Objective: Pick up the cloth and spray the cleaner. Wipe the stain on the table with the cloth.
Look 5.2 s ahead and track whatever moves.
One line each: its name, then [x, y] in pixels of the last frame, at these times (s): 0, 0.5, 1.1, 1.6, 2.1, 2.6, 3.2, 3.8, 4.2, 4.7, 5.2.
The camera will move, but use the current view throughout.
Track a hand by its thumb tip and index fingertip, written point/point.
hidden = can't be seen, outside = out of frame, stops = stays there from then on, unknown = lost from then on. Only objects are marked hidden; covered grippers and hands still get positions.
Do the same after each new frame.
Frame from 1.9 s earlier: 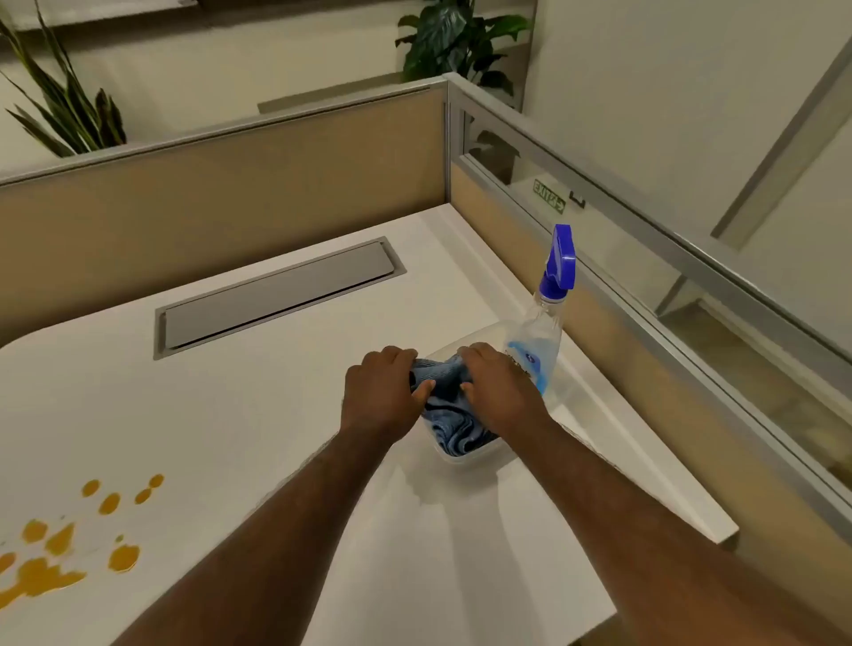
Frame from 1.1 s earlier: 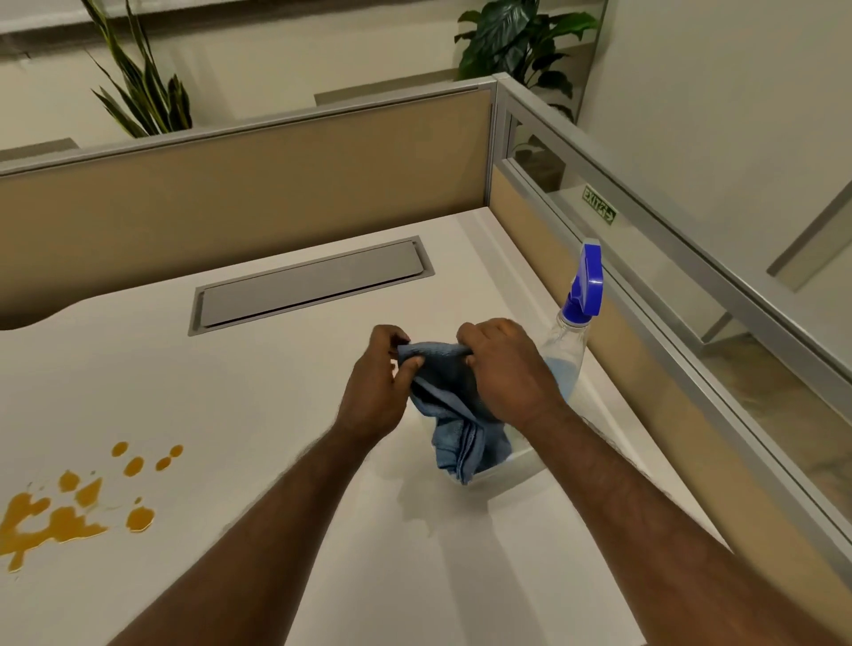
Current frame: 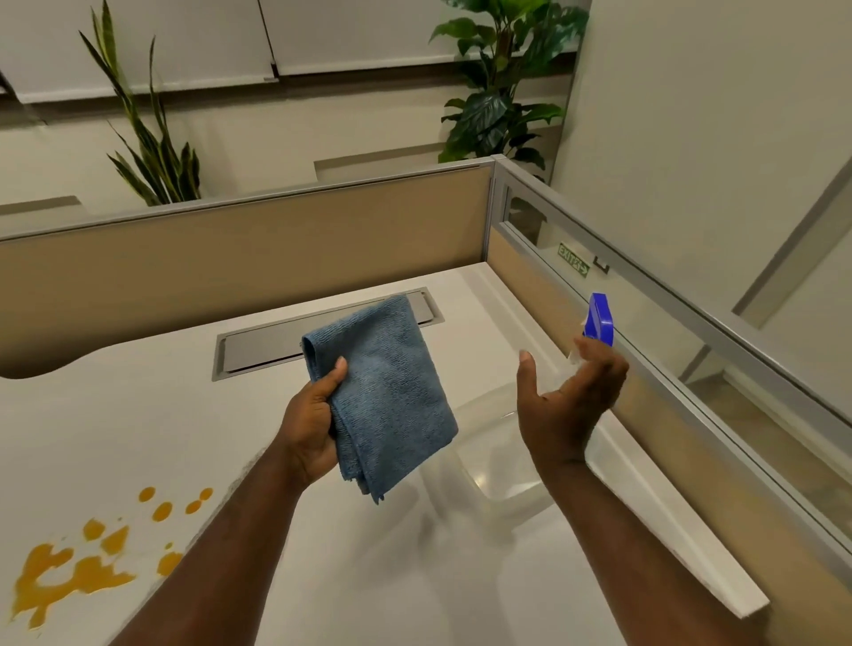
blue microfiber cloth: [383, 393] [373, 378] [343, 333] [307, 337] [288, 353] [286, 353] [288, 357] [289, 370] [271, 397] [266, 408] [251, 431]
spray bottle with blue trigger: [586, 349] [569, 391] [545, 347] [392, 462] [367, 469] [374, 475] [377, 470] [420, 401] [418, 441] [409, 447] [418, 456]
left hand: [347, 361]/[364, 365] [337, 348]/[354, 355] [313, 306]/[327, 302] [265, 312]/[294, 313] [250, 326]/[274, 327] [253, 327]/[271, 324] [246, 330]/[266, 329] [230, 352]/[275, 347] [211, 383]/[255, 378] [206, 396]/[249, 391] [191, 417]/[241, 409]
right hand: [535, 352]/[584, 340] [556, 325]/[575, 332] [536, 267]/[541, 280] [324, 362]/[360, 391] [291, 367]/[321, 391] [301, 367]/[324, 385] [308, 365]/[328, 381] [393, 314]/[402, 332] [399, 362]/[409, 376] [371, 382]/[397, 379] [371, 431]/[451, 404]

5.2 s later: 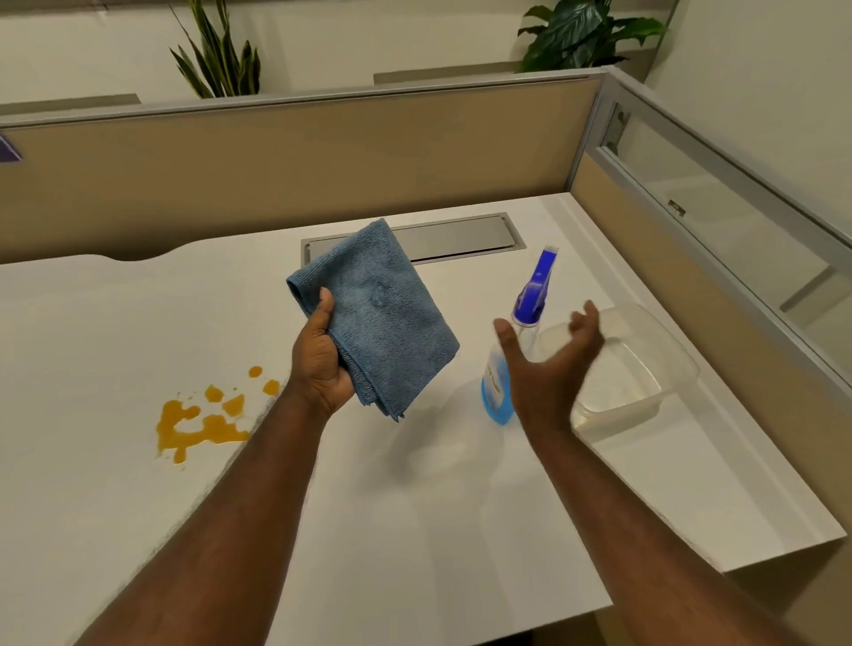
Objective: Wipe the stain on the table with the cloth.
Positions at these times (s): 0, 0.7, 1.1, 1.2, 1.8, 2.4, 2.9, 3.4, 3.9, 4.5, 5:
blue microfiber cloth: [378, 317] [340, 405] [339, 410] [326, 414] [357, 343] [258, 379] [264, 380] [208, 378] [202, 440] [264, 402] [193, 412]
left hand: [332, 294]/[367, 297] [275, 392]/[305, 384] [298, 409]/[317, 399] [282, 411]/[300, 400] [132, 440]/[151, 419] outside outside outside outside outside outside
right hand: [507, 323]/[580, 310] [398, 381]/[368, 373] [421, 371]/[341, 377] [374, 383]/[322, 385] [333, 378]/[358, 347] [201, 430]/[227, 380] [252, 421]/[265, 381] [180, 442]/[176, 394] [231, 495]/[191, 460] [227, 454]/[239, 406] [148, 478]/[159, 425]

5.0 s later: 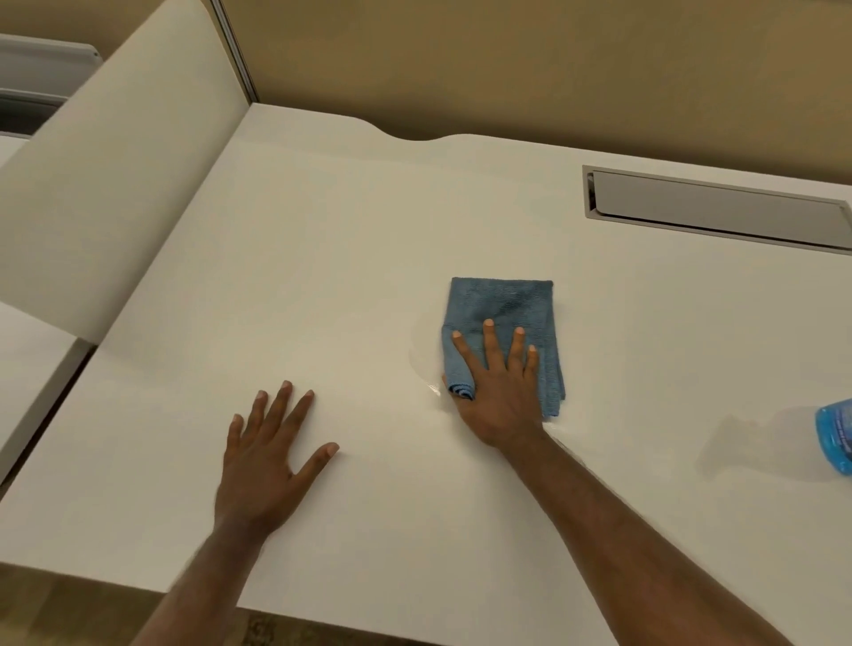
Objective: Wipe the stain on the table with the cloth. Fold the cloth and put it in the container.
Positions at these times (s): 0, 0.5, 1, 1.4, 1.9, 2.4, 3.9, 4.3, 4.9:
blue microfiber cloth: [503, 336] [503, 329] [443, 345] [452, 295] [432, 264] [568, 242] [460, 347] [627, 459] outside
left hand: [327, 442]/[306, 391] [327, 439]/[300, 386] [355, 385]/[331, 338] [356, 382]/[332, 336] [346, 379]/[329, 337] [349, 379]/[331, 339] [344, 365]/[335, 334] [534, 402]/[552, 383] outside
right hand: [449, 388]/[459, 336] [458, 383]/[478, 331] [442, 405]/[426, 355] [403, 337]/[421, 288] [410, 303]/[415, 267] [539, 266]/[555, 242] [440, 355]/[435, 335] [720, 412]/[660, 417] outside

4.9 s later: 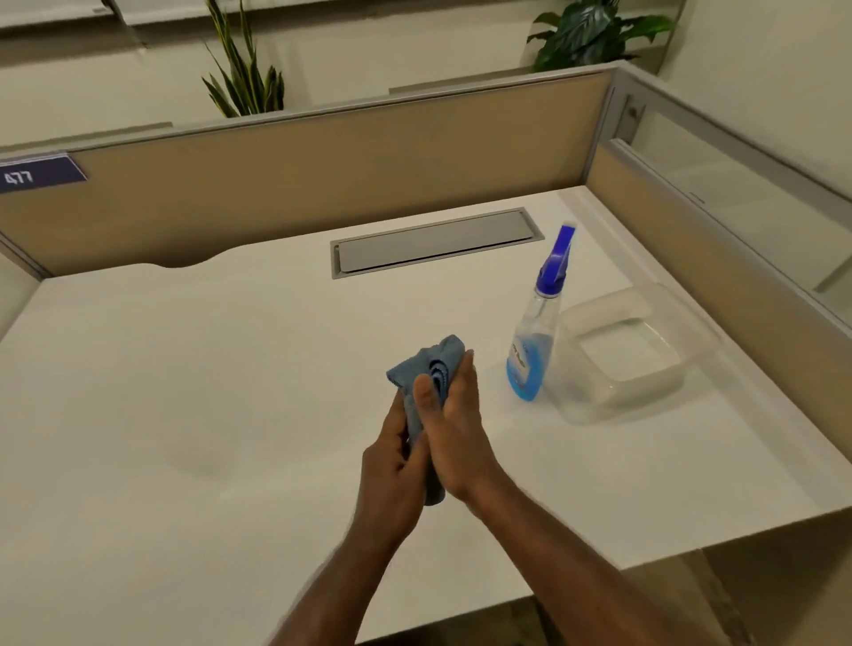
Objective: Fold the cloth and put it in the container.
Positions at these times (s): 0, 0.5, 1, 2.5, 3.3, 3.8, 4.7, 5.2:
blue microfiber cloth: [429, 386] [454, 424] [625, 425] [614, 316] [595, 323] [596, 319] [608, 324] [604, 329]
left hand: [430, 420]/[425, 383] [434, 390]/[441, 381] [584, 440]/[564, 404] [643, 335]/[587, 329] [624, 348]/[592, 312] [616, 351]/[593, 311] [617, 348]/[599, 311] [538, 403]/[524, 374]
right hand: [410, 376]/[446, 347] [495, 391]/[499, 359] [668, 417]/[667, 387] [616, 299]/[603, 278] [613, 316]/[610, 295] [612, 351]/[599, 316] [636, 315]/[626, 301] [541, 323]/[556, 284]

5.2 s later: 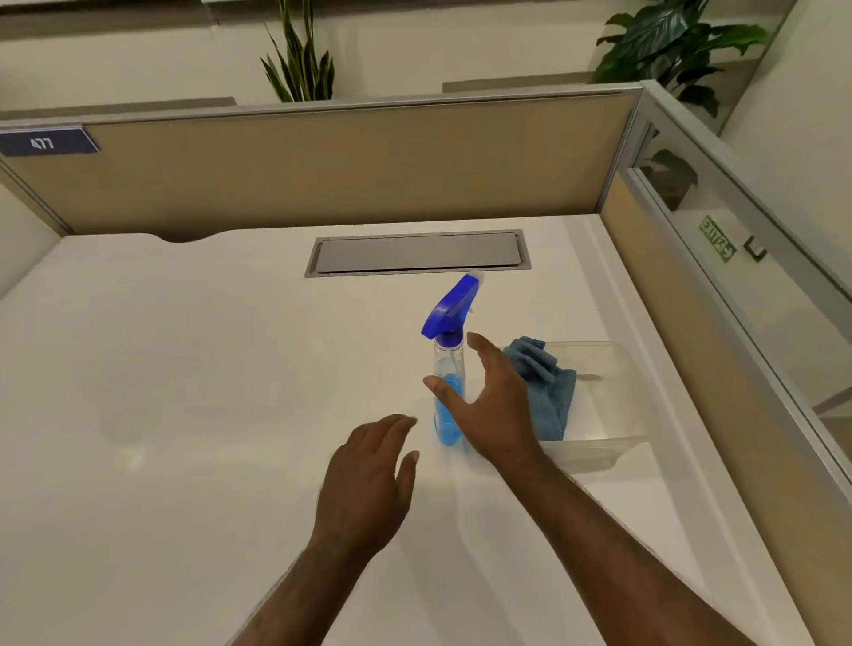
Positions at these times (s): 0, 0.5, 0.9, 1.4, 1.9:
spray bottle with blue trigger: [450, 366] [448, 370] [454, 368] [649, 303] [631, 356]
left hand: [416, 461]/[414, 425] [388, 479]/[378, 425] [392, 484]/[375, 432] [415, 479]/[388, 425] [422, 477]/[393, 422]
right hand: [429, 377]/[469, 333] [423, 366]/[457, 350] [439, 358]/[463, 344] [635, 291]/[663, 282] [623, 350]/[640, 337]

